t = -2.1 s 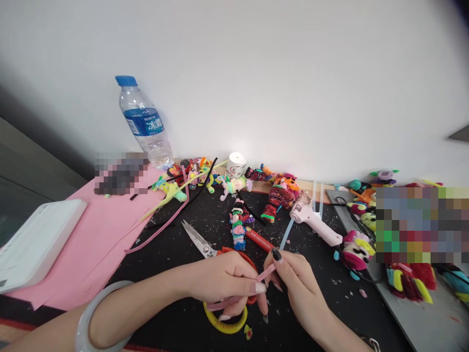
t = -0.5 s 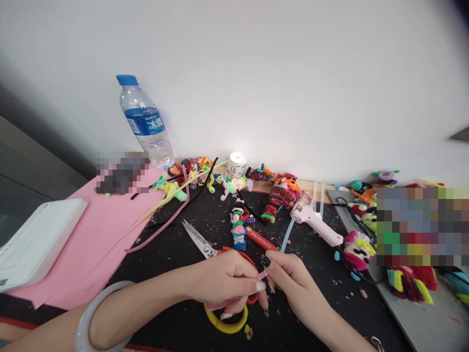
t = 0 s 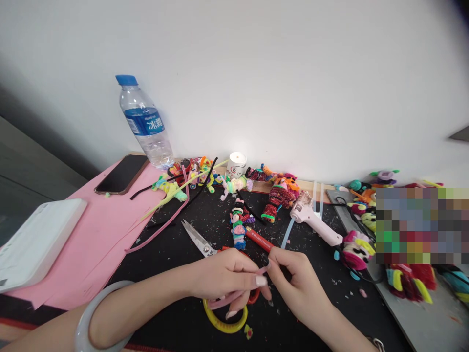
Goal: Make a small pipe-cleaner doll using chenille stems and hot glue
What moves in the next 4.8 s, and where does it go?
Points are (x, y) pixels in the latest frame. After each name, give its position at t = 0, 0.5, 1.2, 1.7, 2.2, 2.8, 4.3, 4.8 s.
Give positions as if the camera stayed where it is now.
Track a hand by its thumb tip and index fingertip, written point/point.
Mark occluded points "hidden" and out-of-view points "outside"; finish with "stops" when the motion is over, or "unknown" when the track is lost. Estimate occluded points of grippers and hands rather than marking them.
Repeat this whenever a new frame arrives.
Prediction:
pink pipe cleaner with curled ends: (239, 292) (239, 302) (242, 299) (243, 279) (239, 272) stops
left hand: (267, 278)/(268, 304) (267, 285)/(259, 302) (268, 292)/(260, 315) (261, 259)/(257, 281) (258, 250)/(256, 270) (257, 249)/(255, 268) (256, 247)/(254, 266) (256, 246)/(254, 263)
right hand: (265, 259)/(280, 285) (268, 262)/(272, 283) (273, 261)/(278, 288) (316, 220)/(329, 244) (309, 220)/(319, 240) (286, 237)/(293, 251) (290, 239)/(303, 258) (284, 252)/(292, 250)

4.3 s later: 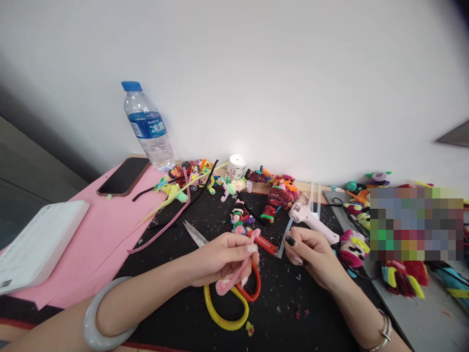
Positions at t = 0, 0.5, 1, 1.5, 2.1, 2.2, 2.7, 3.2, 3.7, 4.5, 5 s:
right hand: (290, 237)/(302, 256) (283, 250)/(291, 248) (288, 240)/(298, 258) (285, 242)/(293, 249) (291, 237)/(294, 247) (285, 242)/(292, 248) (292, 236)/(301, 257) (287, 233)/(295, 248) (302, 226)/(299, 235) (304, 219)/(305, 246) (290, 231)/(295, 236)

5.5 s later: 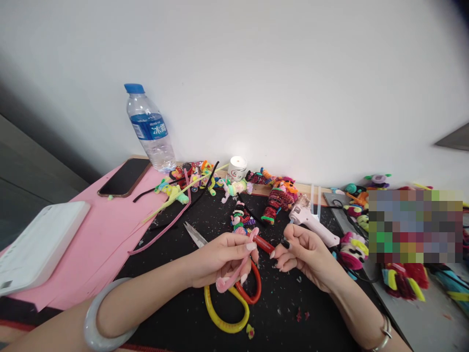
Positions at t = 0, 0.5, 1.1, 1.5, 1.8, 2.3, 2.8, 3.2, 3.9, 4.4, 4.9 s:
pale pink hot glue gun: (311, 220) (311, 220) (311, 220) (310, 217) (332, 205) (303, 235) (301, 235) (299, 236) (295, 239) stops
right hand: (283, 240)/(292, 243) (284, 241)/(290, 240) (320, 216)/(314, 224) (313, 228)/(317, 213) (320, 217)/(329, 204) (290, 246)/(291, 245) (287, 246)/(283, 237) (286, 247)/(285, 242) (285, 248)/(281, 243) (284, 250)/(273, 235) (284, 248)/(274, 235)

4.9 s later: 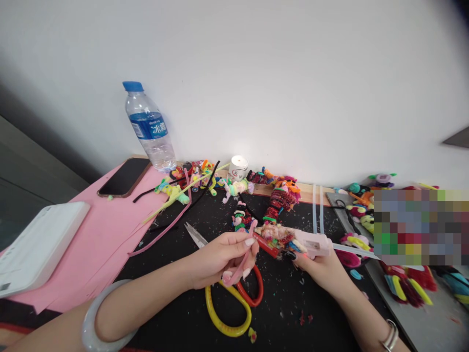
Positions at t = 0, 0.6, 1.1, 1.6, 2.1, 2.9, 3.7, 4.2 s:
pink pipe cleaner with curled ends: (244, 259) (244, 259) (244, 258) (244, 259) (245, 259) (249, 293) (251, 298) (250, 300)
pale pink hot glue gun: (299, 241) (299, 240) (302, 239) (306, 236) (322, 209) (314, 221) stops
left hand: (254, 240)/(254, 255) (254, 240)/(254, 255) (255, 240)/(254, 255) (255, 240)/(254, 257) (257, 241)/(257, 257) (269, 280)/(263, 309) (269, 289)/(265, 317) (269, 288)/(264, 315)
right hand: (287, 250)/(276, 236) (289, 252)/(278, 237) (290, 247)/(284, 240) (293, 242)/(286, 234) (314, 220)/(322, 207) (292, 250)/(281, 265) (278, 265)/(275, 288) (268, 266)/(273, 286)

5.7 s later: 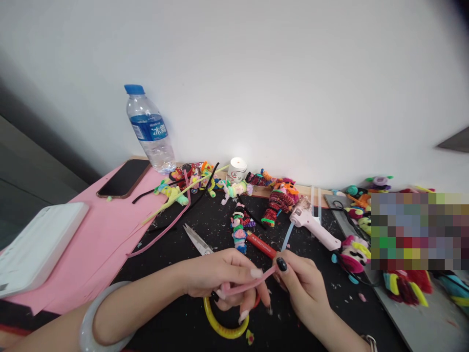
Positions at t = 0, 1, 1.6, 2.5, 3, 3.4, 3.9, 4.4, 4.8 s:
pink pipe cleaner with curled ends: (251, 286) (267, 246) (268, 244) (245, 261) (239, 259) (239, 259) (241, 258) (239, 263) (239, 272)
left hand: (263, 269)/(268, 307) (249, 241)/(255, 240) (249, 238)/(255, 241) (261, 268)/(253, 253) (256, 252)/(248, 269) (257, 258)/(253, 273) (256, 254)/(249, 280) (259, 258)/(249, 283) (264, 270)/(252, 291)
right hand: (277, 262)/(281, 286) (290, 245)/(288, 264) (285, 246)/(276, 243) (269, 264)/(269, 266) (263, 268)/(256, 265) (265, 267)/(258, 260) (268, 262)/(259, 258) (269, 268)/(259, 265) (268, 266)/(266, 280)

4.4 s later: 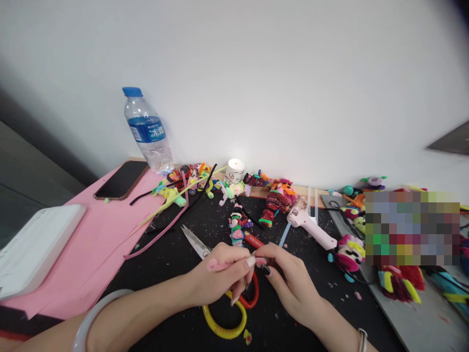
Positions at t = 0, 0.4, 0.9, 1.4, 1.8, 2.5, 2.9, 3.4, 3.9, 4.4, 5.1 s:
pink pipe cleaner with curled ends: (237, 263) (237, 272) (236, 281) (238, 277) (238, 264) (259, 231) (239, 202) (227, 189) (198, 162) (231, 189) (241, 203)
scissors with red and yellow handles: (208, 255) (208, 255) (208, 255) (208, 255) (208, 255) (208, 255) (208, 255) (208, 261) (258, 250) (267, 234) (264, 237)
left hand: (256, 258)/(246, 283) (261, 270)/(249, 290) (251, 272)/(242, 286) (252, 268)/(243, 282) (255, 261)/(248, 281) (237, 226)/(235, 227) (221, 202)/(219, 205) (213, 193)/(210, 201) (193, 182)/(185, 188) (216, 202)/(213, 208) (223, 211)/(215, 220)
right hand: (266, 268)/(256, 265) (265, 266)/(263, 280) (264, 266)/(262, 278) (266, 263)/(267, 279) (265, 265)/(257, 266) (281, 236)/(275, 238) (289, 241)/(307, 265) (237, 300)/(227, 264) (270, 285)/(276, 279) (264, 251)/(274, 259) (258, 252)/(271, 262)

